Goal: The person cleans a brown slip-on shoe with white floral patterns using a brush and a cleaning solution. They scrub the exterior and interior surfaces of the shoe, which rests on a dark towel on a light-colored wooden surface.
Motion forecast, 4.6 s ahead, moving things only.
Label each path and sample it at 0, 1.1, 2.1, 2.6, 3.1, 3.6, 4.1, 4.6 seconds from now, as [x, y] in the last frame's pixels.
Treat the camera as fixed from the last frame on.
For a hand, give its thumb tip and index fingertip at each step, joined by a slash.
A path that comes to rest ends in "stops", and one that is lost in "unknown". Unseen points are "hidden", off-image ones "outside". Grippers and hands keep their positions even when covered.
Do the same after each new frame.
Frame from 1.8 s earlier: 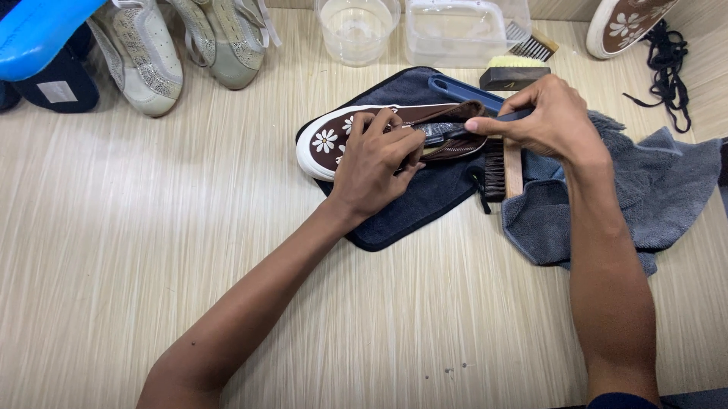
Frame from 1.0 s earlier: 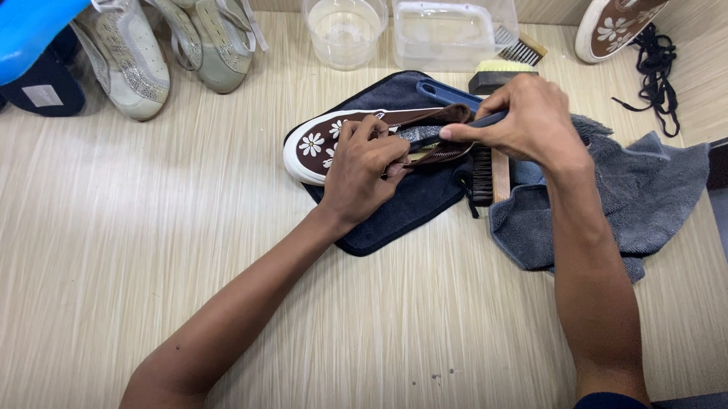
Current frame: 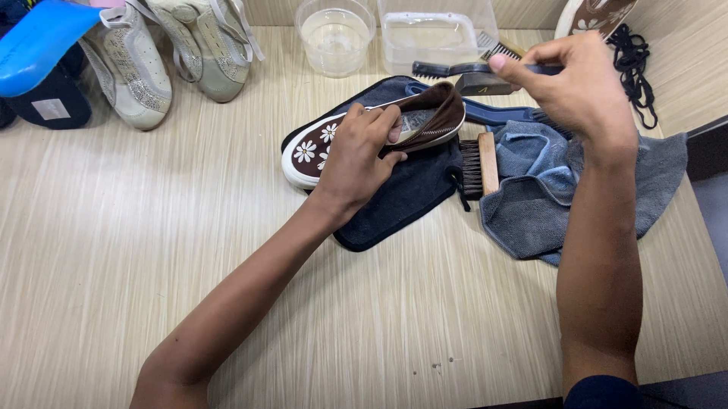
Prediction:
brown slip-on shoe with white flowers: [373, 136] [400, 173] [396, 167] [393, 168] [395, 166] [398, 168] [399, 168] [402, 163]
small black curved-handle brush: [483, 68] [500, 28] [466, 28] [393, 120] [388, 113] [406, 125] [391, 127] [395, 118]
left hand: [407, 159]/[393, 138] [424, 159]/[414, 147] [344, 129]/[351, 94] [344, 131]/[352, 94] [344, 127]/[354, 93] [343, 125]/[357, 95] [343, 127]/[358, 97] [349, 131]/[357, 93]
right hand: [492, 60]/[510, 90] [508, 30]/[542, 71] [472, 27]/[492, 67] [399, 113]/[423, 133] [397, 119]/[378, 103] [421, 133]/[403, 121] [405, 139]/[392, 126] [399, 119]/[387, 112]

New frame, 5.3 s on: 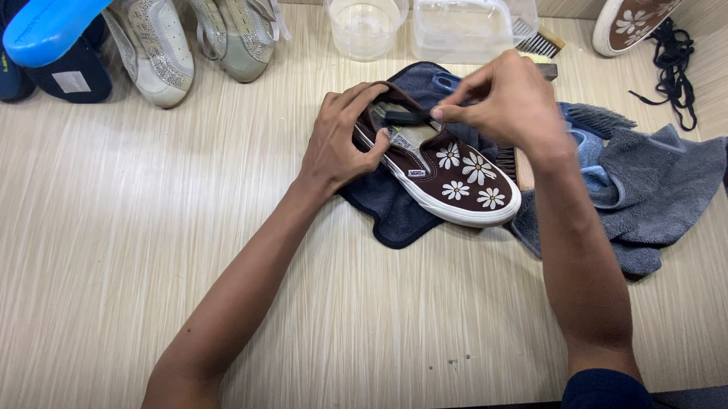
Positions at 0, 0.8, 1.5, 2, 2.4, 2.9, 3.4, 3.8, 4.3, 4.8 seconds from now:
brown slip-on shoe with white flowers: [436, 159] [428, 160] [430, 162] [419, 149] [423, 152] [424, 152] [423, 153] [423, 154] [434, 156] [432, 154]
small black curved-handle brush: [432, 116] [421, 103] [430, 93] [392, 120] [402, 141] [406, 143] [407, 126] [403, 109] [416, 126] [414, 123]
left hand: [385, 130]/[389, 87] [381, 124]/[397, 82] [380, 123]/[399, 81] [370, 119]/[391, 85] [368, 107]/[388, 84] [368, 114]/[387, 84] [368, 116]/[386, 85] [368, 115]/[388, 87] [373, 114]/[390, 95] [370, 122]/[397, 84]
right hand: [431, 116]/[443, 107] [416, 100]/[427, 91] [416, 100]/[418, 78] [419, 143]/[408, 134] [411, 150]/[428, 170] [434, 167]/[433, 168] [442, 147]/[415, 124] [431, 122]/[414, 113] [446, 132]/[430, 120] [445, 132]/[427, 118]

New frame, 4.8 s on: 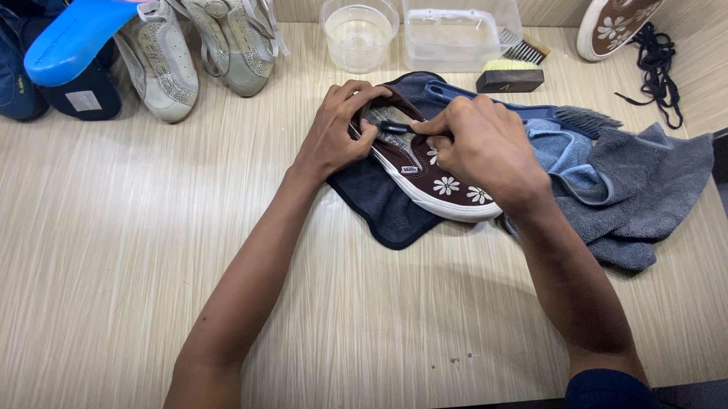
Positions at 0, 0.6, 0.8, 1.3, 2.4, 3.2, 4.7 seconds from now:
small black curved-handle brush: [407, 128] [383, 125] [384, 123] [384, 133] [378, 128] [377, 121] [383, 129]
left hand: [366, 129]/[390, 93] [360, 118]/[389, 90] [364, 114]/[391, 90] [382, 88]/[386, 83] [375, 76]/[367, 106] [370, 78]/[366, 107] [368, 72]/[377, 96]
right hand: [437, 136]/[420, 123] [411, 145]/[388, 131] [411, 146]/[392, 118] [408, 161]/[388, 129] [402, 154]/[381, 125] [400, 158]/[378, 123] [416, 148]/[396, 139]

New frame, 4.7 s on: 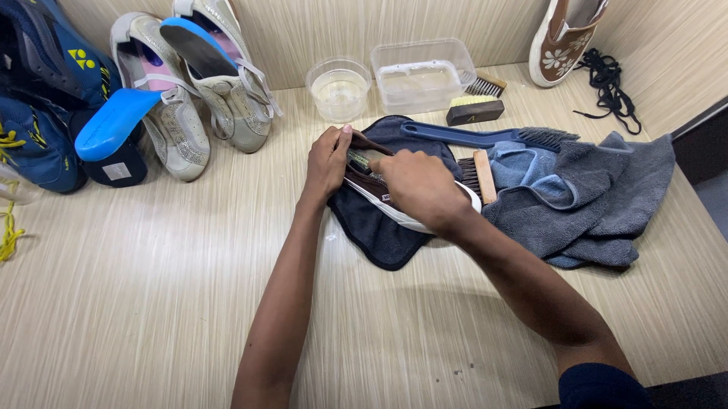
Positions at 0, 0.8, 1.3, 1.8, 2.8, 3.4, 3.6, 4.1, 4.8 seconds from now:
brown slip-on shoe with white flowers: [404, 182] [400, 174] [411, 163] stops
small black curved-handle brush: [366, 166] [359, 148] [355, 145] [376, 157] [444, 82] [447, 79] [445, 77] [456, 70] [421, 99]
left hand: [349, 121]/[361, 140] [337, 113]/[357, 126] [336, 112]/[356, 126] [339, 116]/[354, 125] stops
right hand: [396, 179]/[379, 173] [372, 161]/[360, 151] [366, 153]/[350, 147] [392, 160]/[380, 162] [449, 82]/[442, 71] [455, 79]/[450, 78] [453, 77]/[450, 78] [470, 68]/[457, 68] [427, 98]/[430, 110]

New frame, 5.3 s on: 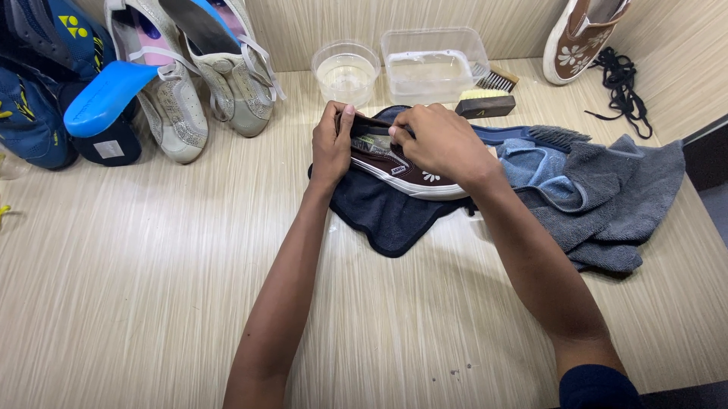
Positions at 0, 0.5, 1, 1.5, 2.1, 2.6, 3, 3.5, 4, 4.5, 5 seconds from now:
small black curved-handle brush: [384, 130] [374, 145] [359, 143] [362, 141] [363, 147] [369, 153] [359, 148] [363, 152] [358, 150] [364, 152] [364, 157]
right hand: [396, 129]/[397, 139] [384, 149]/[372, 143] [380, 157]/[363, 140] [374, 147]/[370, 153] [381, 153]/[377, 161] [386, 150]/[383, 161] [381, 163]/[369, 156] [377, 156]/[370, 163] [372, 155]/[363, 154] [386, 153]/[369, 153] [393, 176]/[375, 164]

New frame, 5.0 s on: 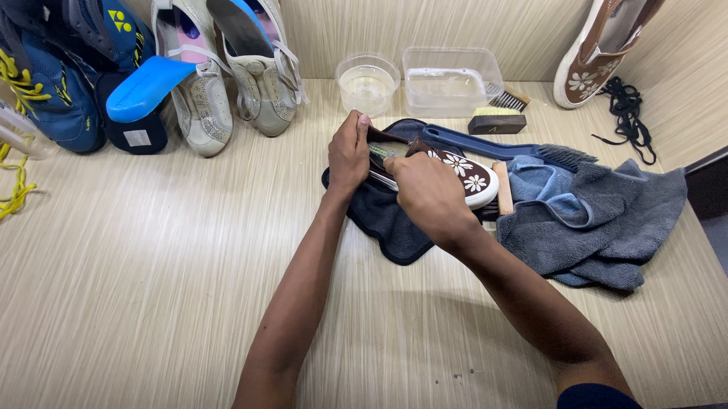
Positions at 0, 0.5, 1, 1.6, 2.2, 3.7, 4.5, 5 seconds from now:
right hand: [407, 182]/[390, 169] [404, 165]/[386, 159] [408, 165]/[388, 159] [406, 167]/[383, 159] [406, 170]/[389, 156] [401, 184]/[381, 166] [397, 171]/[383, 166] [388, 154]/[382, 157]

